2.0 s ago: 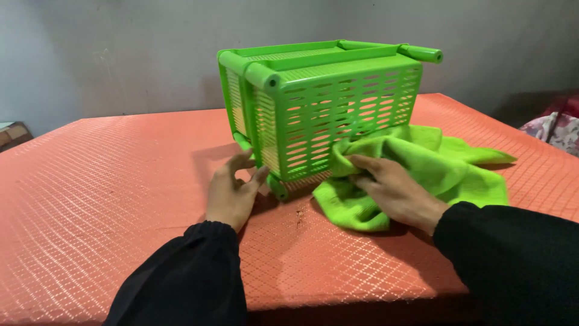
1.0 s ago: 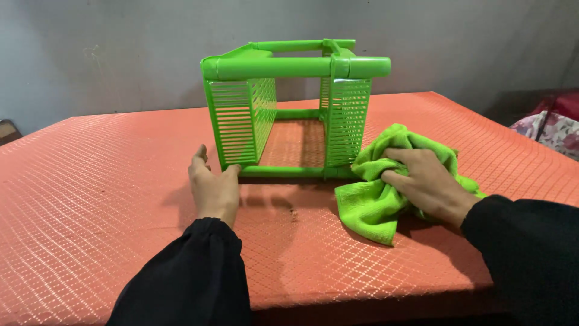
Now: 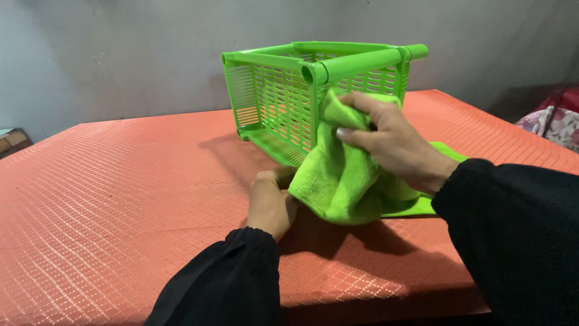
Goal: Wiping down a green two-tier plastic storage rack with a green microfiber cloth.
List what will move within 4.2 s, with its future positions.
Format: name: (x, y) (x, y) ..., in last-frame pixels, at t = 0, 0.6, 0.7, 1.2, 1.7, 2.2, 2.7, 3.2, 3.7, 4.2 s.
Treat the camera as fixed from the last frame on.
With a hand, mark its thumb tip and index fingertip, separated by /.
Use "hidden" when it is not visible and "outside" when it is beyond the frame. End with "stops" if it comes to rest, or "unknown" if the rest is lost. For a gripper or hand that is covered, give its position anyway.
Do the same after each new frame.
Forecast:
green two-tier plastic rack: (318, 109) (322, 109) (315, 108) (324, 109) (344, 107) (342, 103) (309, 106) (306, 113) (327, 108) (325, 106)
green microfiber cloth: (357, 165) (384, 178) (384, 177) (438, 157) (399, 167) (353, 168) (375, 172) (398, 140) (383, 168) (376, 173)
left hand: (306, 183)/(306, 171) (305, 184)/(319, 174) (297, 179)/(309, 168) (255, 164)/(229, 150) (291, 181)/(292, 169) (300, 192)/(306, 178) (256, 174)/(238, 156) (264, 174)/(242, 153) (285, 187)/(284, 176) (299, 188)/(299, 171)
right hand: (337, 138)/(325, 119) (330, 156)/(360, 127) (337, 154)/(364, 126) (418, 122)/(441, 107) (343, 177)/(328, 161) (309, 167)/(316, 124) (347, 157)/(338, 143) (389, 112)/(403, 86) (344, 164)/(332, 151) (350, 161)/(340, 137)

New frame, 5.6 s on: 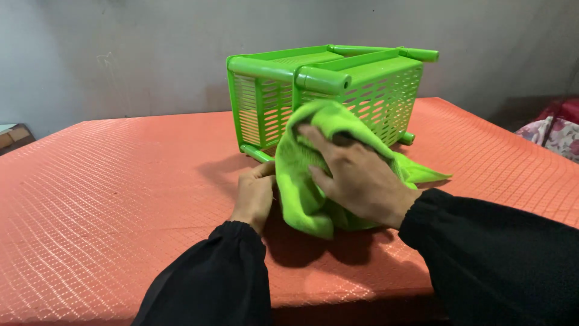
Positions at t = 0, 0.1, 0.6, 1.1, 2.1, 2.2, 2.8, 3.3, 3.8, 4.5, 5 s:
green two-tier plastic rack: (326, 104) (326, 105) (347, 107) (340, 106) (332, 110) (331, 110) (309, 115) (324, 111) (342, 117) (343, 110) (311, 111)
green microfiber cloth: (335, 168) (342, 177) (420, 167) (413, 167) (365, 172) (366, 170) (413, 179) (432, 167) (402, 130) (328, 152) (354, 165)
left hand: (283, 172)/(292, 159) (284, 176)/(294, 162) (267, 167)/(243, 144) (282, 167)/(275, 144) (316, 189)/(324, 165) (316, 189)/(326, 167) (229, 166)/(215, 155) (243, 156)/(226, 135) (261, 176)/(259, 169) (290, 196)/(289, 181) (261, 172)/(247, 156)
right hand: (312, 169)/(306, 123) (321, 187)/(308, 152) (386, 176)/(393, 153) (386, 181)/(378, 156) (337, 163)/(339, 139) (338, 157)/(345, 129) (379, 154)/(372, 141) (408, 140)/(431, 132) (372, 136)/(386, 93) (315, 114)/(311, 98) (334, 161)/(327, 129)

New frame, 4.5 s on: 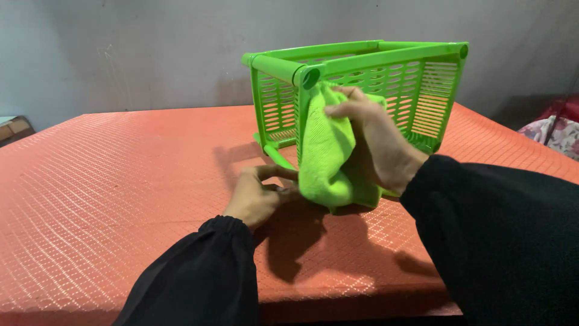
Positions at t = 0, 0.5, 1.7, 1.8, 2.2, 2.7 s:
green two-tier plastic rack: (355, 107) (322, 108) (324, 109) (325, 110) (323, 111) (323, 115)
green microfiber cloth: (339, 149) (365, 163) (358, 154) (354, 138) (373, 170) (384, 169)
left hand: (299, 194)/(297, 179) (270, 169)/(255, 153) (281, 185)/(281, 173) (286, 187)/(287, 177) (295, 188)/(296, 178) (285, 173)/(283, 161)
right hand: (328, 111)/(323, 95) (345, 159)/(338, 126) (324, 151)/(318, 128) (322, 133)/(325, 92) (343, 163)/(356, 132) (377, 141)/(367, 145)

